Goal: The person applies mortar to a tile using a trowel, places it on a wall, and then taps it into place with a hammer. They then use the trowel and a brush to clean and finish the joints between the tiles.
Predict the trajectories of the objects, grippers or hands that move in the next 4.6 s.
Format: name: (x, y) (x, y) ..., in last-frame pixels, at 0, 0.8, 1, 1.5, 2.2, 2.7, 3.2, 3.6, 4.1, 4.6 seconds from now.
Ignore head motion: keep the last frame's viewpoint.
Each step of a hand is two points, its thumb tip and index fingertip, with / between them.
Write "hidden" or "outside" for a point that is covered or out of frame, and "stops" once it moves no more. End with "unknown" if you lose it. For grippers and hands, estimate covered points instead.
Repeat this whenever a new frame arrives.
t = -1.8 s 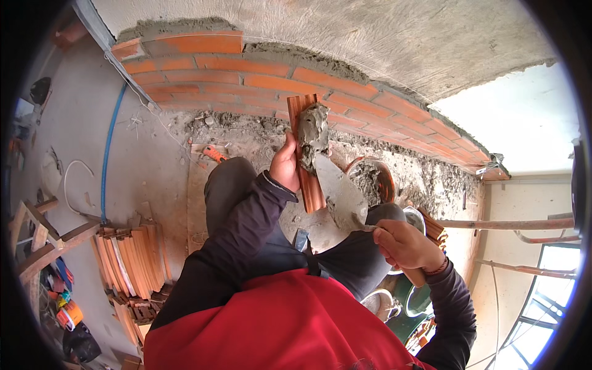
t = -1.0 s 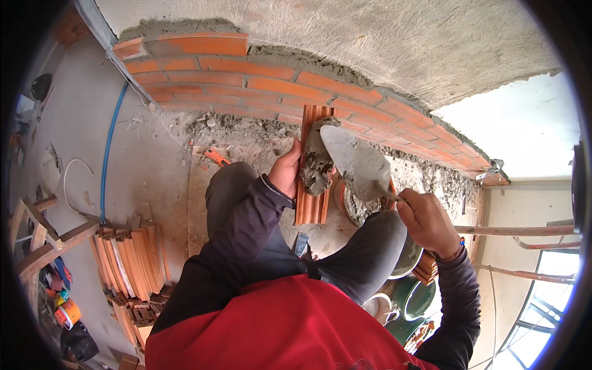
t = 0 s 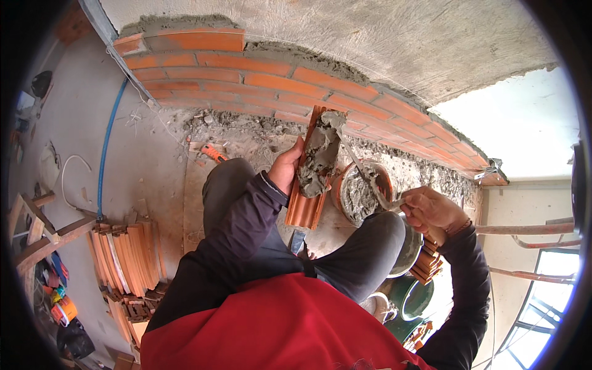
orange clay tile: (314, 167) (307, 155) (304, 150) (307, 151) (308, 151) (303, 152) (310, 161) (310, 166) (317, 169) (316, 173)
steel trowel with wooden handle: (370, 181) (336, 209) (341, 212) (346, 186) (357, 205) (343, 220) (339, 208) (364, 172) (376, 173) (352, 194)
left hand: (298, 136)/(326, 144) (282, 129)/(316, 132) (280, 127)/(311, 128) (286, 127)/(315, 127) (282, 125)/(314, 125) (277, 124)/(312, 126) (292, 126)/(326, 134) (294, 134)/(321, 141) (304, 137)/(331, 147) (304, 140)/(327, 142)
right hand: (407, 200)/(412, 216) (366, 236)/(368, 252) (375, 241)/(378, 255) (385, 215)/(396, 220) (397, 235)/(403, 240) (381, 244)/(385, 250) (384, 224)/(393, 224) (407, 195)/(412, 203) (416, 195)/(417, 205) (388, 211)/(392, 229)

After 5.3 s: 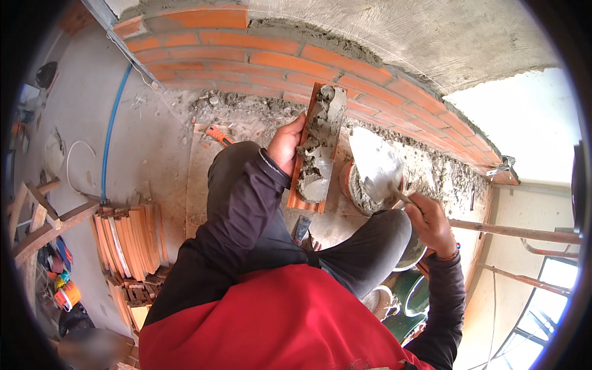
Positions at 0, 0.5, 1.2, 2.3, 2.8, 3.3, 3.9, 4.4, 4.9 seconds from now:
orange clay tile: (317, 148) (315, 143) (308, 150) (295, 129) (299, 114) (332, 66) (311, 64) (325, 59) (323, 42)
steel trowel with wooden handle: (377, 168) (317, 177) (337, 152) (386, 168) (406, 206) hidden hidden hidden hidden
left hand: (304, 116)/(326, 117) (298, 112)/(323, 116) (299, 114)/(324, 118) (263, 107)/(290, 97) (259, 96)/(286, 85) (283, 56)/(302, 46) (288, 60)/(292, 53) (305, 43)/(296, 42) (308, 30)/(298, 38)
right hand: (405, 210)/(408, 207) (345, 190)/(342, 176) (375, 188)/(375, 199) (426, 202)/(428, 209) (423, 209)/(424, 213) (396, 193)/(401, 195) (392, 84)/(387, 71) (390, 63)/(400, 50) (384, 60)/(407, 46)

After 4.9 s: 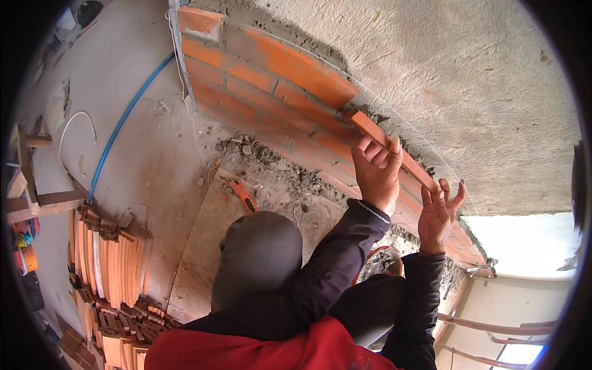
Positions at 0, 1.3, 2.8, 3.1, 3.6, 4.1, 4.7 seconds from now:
orange clay tile: (396, 153) (394, 136) (412, 163) (408, 154) (400, 138) (399, 137) (397, 131)
orange and black claw hammer: (250, 204) (250, 204) (250, 204) (250, 204) (288, 223) (427, 264) (445, 203)
left hand: (396, 142)/(374, 136) (406, 141)/(360, 126) (426, 154)/(376, 104) (423, 159)/(378, 114) (417, 166)/(370, 114) (420, 167)/(370, 115) (416, 161)/(367, 112)
right hand: (441, 192)/(460, 178) (437, 177)/(452, 176) (317, 229)/(317, 219) (296, 230)/(296, 218) (302, 272)/(290, 256) (456, 303)/(460, 293) (483, 254)/(494, 260)

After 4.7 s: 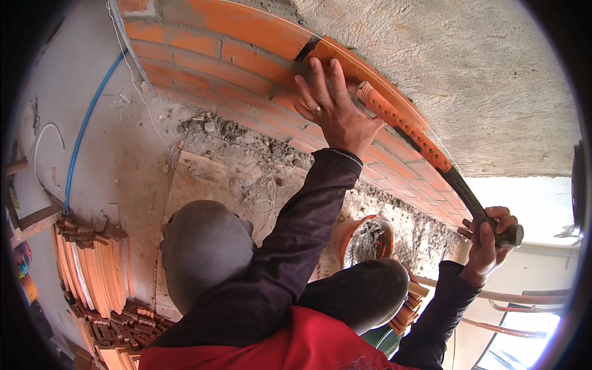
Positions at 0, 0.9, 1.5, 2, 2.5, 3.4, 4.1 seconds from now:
orange and black claw hammer: (438, 162) (441, 171) (413, 170) (443, 200) (470, 193) (476, 163) (476, 157)
left hand: (398, 118)/(332, 62) (389, 107)/(335, 60) (410, 152)/(419, 163) (385, 135)/(343, 110) (404, 125)/(339, 68) (403, 124)/(344, 68) (405, 125)/(344, 70)
right hand: (486, 223)/(497, 228) (481, 239)/(492, 238) (467, 259)/(472, 227) (444, 264)/(457, 256) (475, 266)/(501, 260) (486, 245)/(512, 237) (490, 244)/(517, 234)

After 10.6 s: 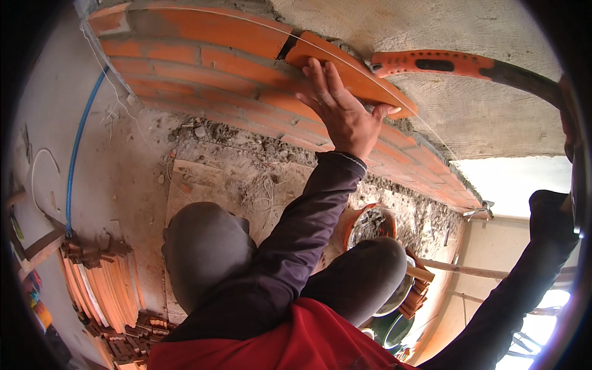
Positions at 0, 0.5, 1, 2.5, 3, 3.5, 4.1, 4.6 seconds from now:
orange clay tile: (353, 76) (353, 75) (350, 78) (350, 78) (350, 78) (356, 76) (365, 73) (365, 73)
orange and black claw hammer: hidden hidden hidden (403, 189) (428, 155) (430, 152) (425, 155) (362, 154)
left hand: (392, 106)/(326, 63) (394, 107)/(330, 65) (322, 84)/(282, 69) (308, 32)/(297, 29) (309, 32)/(305, 33) (308, 31)/(303, 34) (270, 7)/(271, 0) (181, 40)/(171, 26)

